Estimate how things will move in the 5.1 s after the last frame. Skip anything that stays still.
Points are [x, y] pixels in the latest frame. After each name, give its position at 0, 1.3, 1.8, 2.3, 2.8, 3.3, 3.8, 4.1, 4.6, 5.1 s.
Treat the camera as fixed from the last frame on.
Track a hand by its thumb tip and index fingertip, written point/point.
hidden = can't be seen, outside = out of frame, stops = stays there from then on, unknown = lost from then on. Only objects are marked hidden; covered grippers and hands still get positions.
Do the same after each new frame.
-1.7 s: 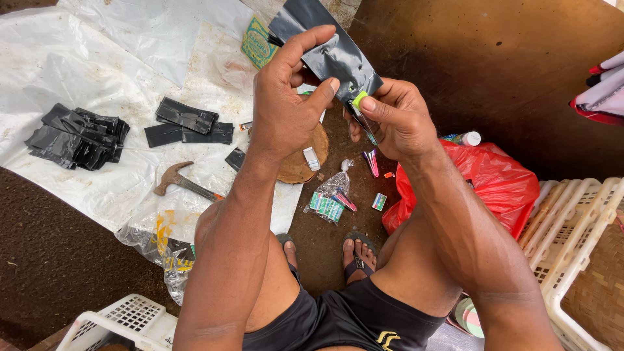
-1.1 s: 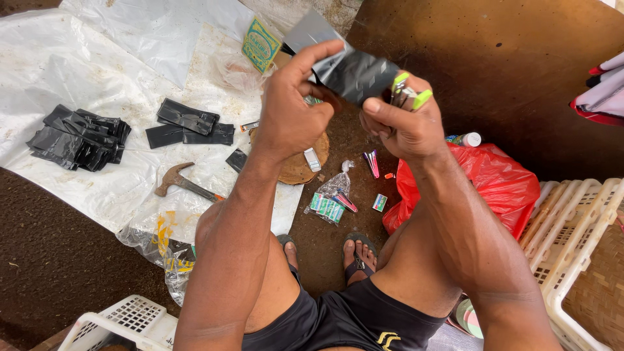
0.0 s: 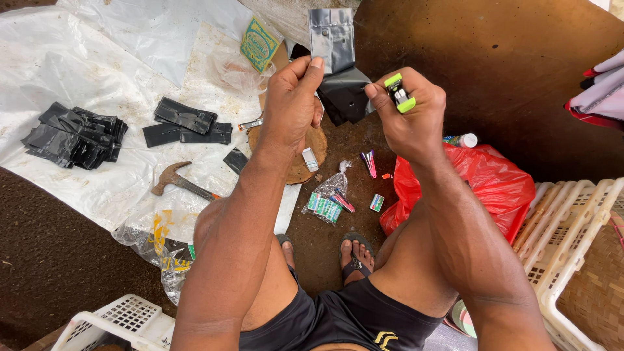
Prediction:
bunch of folded black plastic seedling bags: [336, 68] [309, 59] [311, 62] [321, 65] [325, 66] [327, 66] [325, 65] [326, 65] [330, 68] [324, 61]
small stapler with lime-green tips: [400, 95] [351, 125] [351, 125] [353, 123] [351, 122] [351, 121] [359, 120] [363, 117] [365, 116] [346, 125]
left hand: [320, 58]/[334, 65] [303, 49]/[304, 55] [305, 49]/[302, 50] [318, 55]/[314, 57] [323, 55]/[319, 54] [324, 56]/[321, 55] [321, 55]/[318, 52] [322, 57]/[318, 55] [326, 60]/[322, 59] [317, 53]/[315, 52]
right hand: [369, 85]/[377, 92] [356, 116]/[346, 107] [358, 111]/[345, 111] [360, 107]/[345, 109] [356, 106]/[345, 107] [355, 104]/[347, 109] [364, 102]/[351, 103] [368, 96]/[353, 98] [366, 92]/[357, 96] [352, 110]/[336, 110]

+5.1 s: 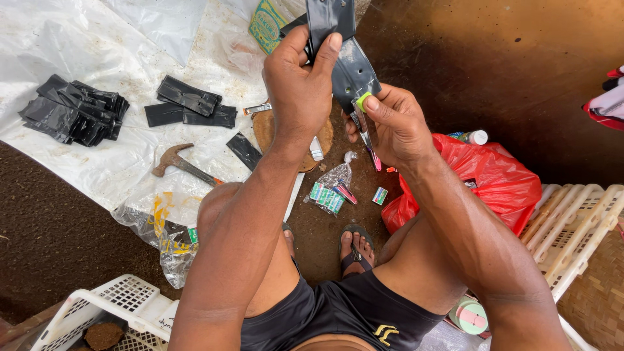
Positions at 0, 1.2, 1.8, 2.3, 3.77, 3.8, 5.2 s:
bunch of folded black plastic seedling bags: [343, 45] [347, 48] [351, 58] [358, 59] [344, 47] stops
small stapler with lime-green tips: [362, 115] [396, 102] [420, 84] [436, 83] [370, 109] [370, 109] [381, 103]
left hand: [337, 36]/[334, 35] [335, 37]/[339, 36] [333, 39]/[352, 53] [346, 48]/[355, 54] [330, 35]/[337, 28] stops
right hand: [369, 100]/[351, 98] [380, 100]/[361, 93] [376, 93]/[389, 89] [400, 73]/[402, 87] [379, 95]/[362, 91] [379, 95]/[361, 92] [388, 85]/[368, 84]

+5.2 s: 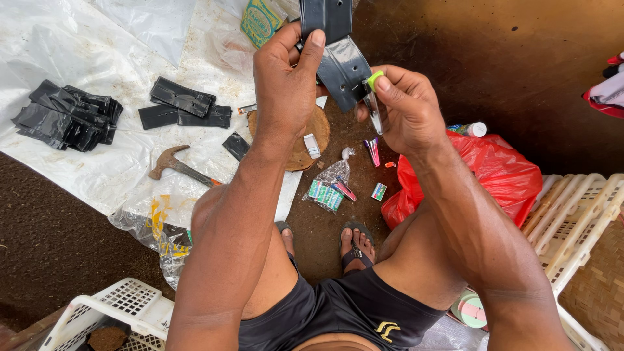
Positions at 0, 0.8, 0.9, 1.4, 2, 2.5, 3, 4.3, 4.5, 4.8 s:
bunch of folded black plastic seedling bags: [336, 45] [339, 47] [337, 45] [336, 43] [336, 44] [344, 46] [345, 49] [319, 40] [328, 44] [330, 46]
small stapler with lime-green tips: [374, 98] [377, 97] [377, 97] [358, 106] [353, 108] [400, 89] [414, 73] [355, 109] [359, 105] [358, 105]
left hand: [321, 33]/[328, 26] [324, 38]/[330, 31] [321, 35]/[328, 27] [319, 31]/[325, 25] [319, 33]/[324, 25] [325, 46]/[341, 37] [328, 38]/[343, 54] [300, 25]/[312, 30] [310, 34]/[323, 39] [313, 32]/[325, 33]
right hand: [380, 80]/[361, 80] [381, 77]/[368, 77] [385, 80]/[366, 77] [366, 94]/[350, 90] [355, 95]/[345, 89] [369, 89]/[358, 77] [369, 82]/[385, 78] [361, 95]/[348, 94] [365, 88]/[353, 88] [364, 89]/[353, 90]

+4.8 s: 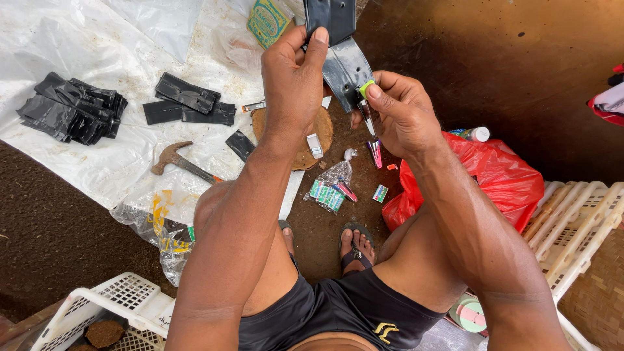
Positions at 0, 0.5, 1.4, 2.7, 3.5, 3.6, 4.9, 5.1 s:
bunch of folded black plastic seedling bags: [339, 45] [341, 44] [342, 44] [340, 43] [341, 42] [339, 42] [354, 57] [356, 56]
small stapler with lime-green tips: [366, 104] [367, 103] [380, 96] [357, 108] [366, 112] [368, 111] [419, 81] [422, 83]
left hand: [323, 30]/[334, 32] [325, 31]/[335, 32] [324, 34]/[335, 32] [320, 30]/[332, 29] [321, 32]/[333, 33] [319, 31]/[332, 36] [340, 44]/[352, 62] [340, 48]/[351, 59]
right hand: [373, 89]/[361, 90] [372, 86]/[363, 89] [386, 78]/[370, 77] [362, 95]/[349, 89] [378, 90]/[350, 89] [387, 85]/[354, 86] [379, 88]/[390, 87] [387, 78]/[392, 86]

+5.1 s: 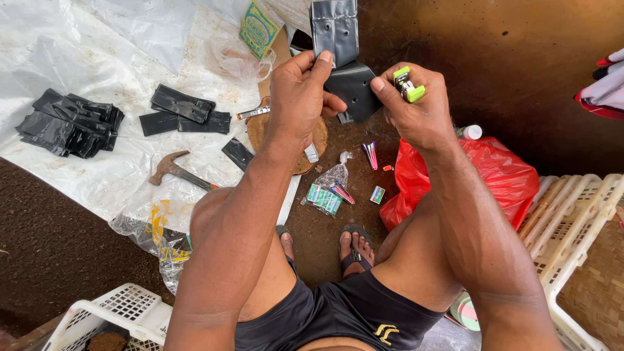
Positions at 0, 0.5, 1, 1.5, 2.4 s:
bunch of folded black plastic seedling bags: [342, 62] [323, 45] [318, 40] [330, 46] [335, 48]
small stapler with lime-green tips: [408, 86] [387, 96] [356, 114] [361, 112] [362, 111]
left hand: [326, 56]/[338, 65] [303, 38]/[316, 39] [298, 30]/[314, 36] [313, 38]/[326, 42] [316, 41]/[330, 44]
right hand: [374, 82]/[379, 90] [364, 105]/[363, 94] [364, 100]/[349, 97] [367, 98]/[352, 97] [363, 94]/[356, 97]

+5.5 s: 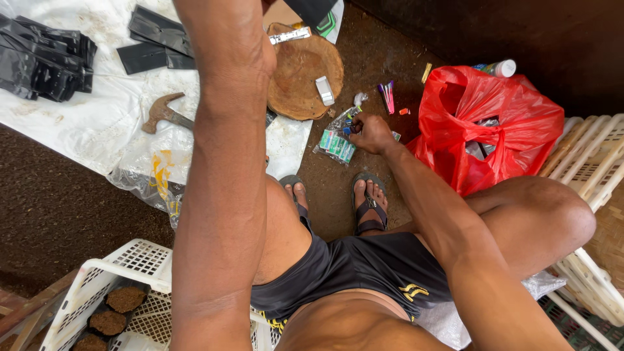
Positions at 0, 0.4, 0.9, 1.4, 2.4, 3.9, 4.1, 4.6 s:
bunch of folded black plastic seedling bags: [312, 8] outside outside [376, 11] [381, 18] [364, 38] hidden hidden
small pink stapler with blue tips: [351, 128] [382, 86] [396, 90] [398, 95] [397, 93] [405, 78] [377, 82] hidden
left hand: outside outside outside outside outside outside/[326, 22] unknown
right hand: [353, 138]/[356, 127] [399, 81]/[384, 63] [422, 72]/[388, 71] [415, 77]/[387, 71] [409, 72]/[388, 71] [394, 66]/[396, 60] [362, 82]/[364, 82] [345, 137]/[346, 123]

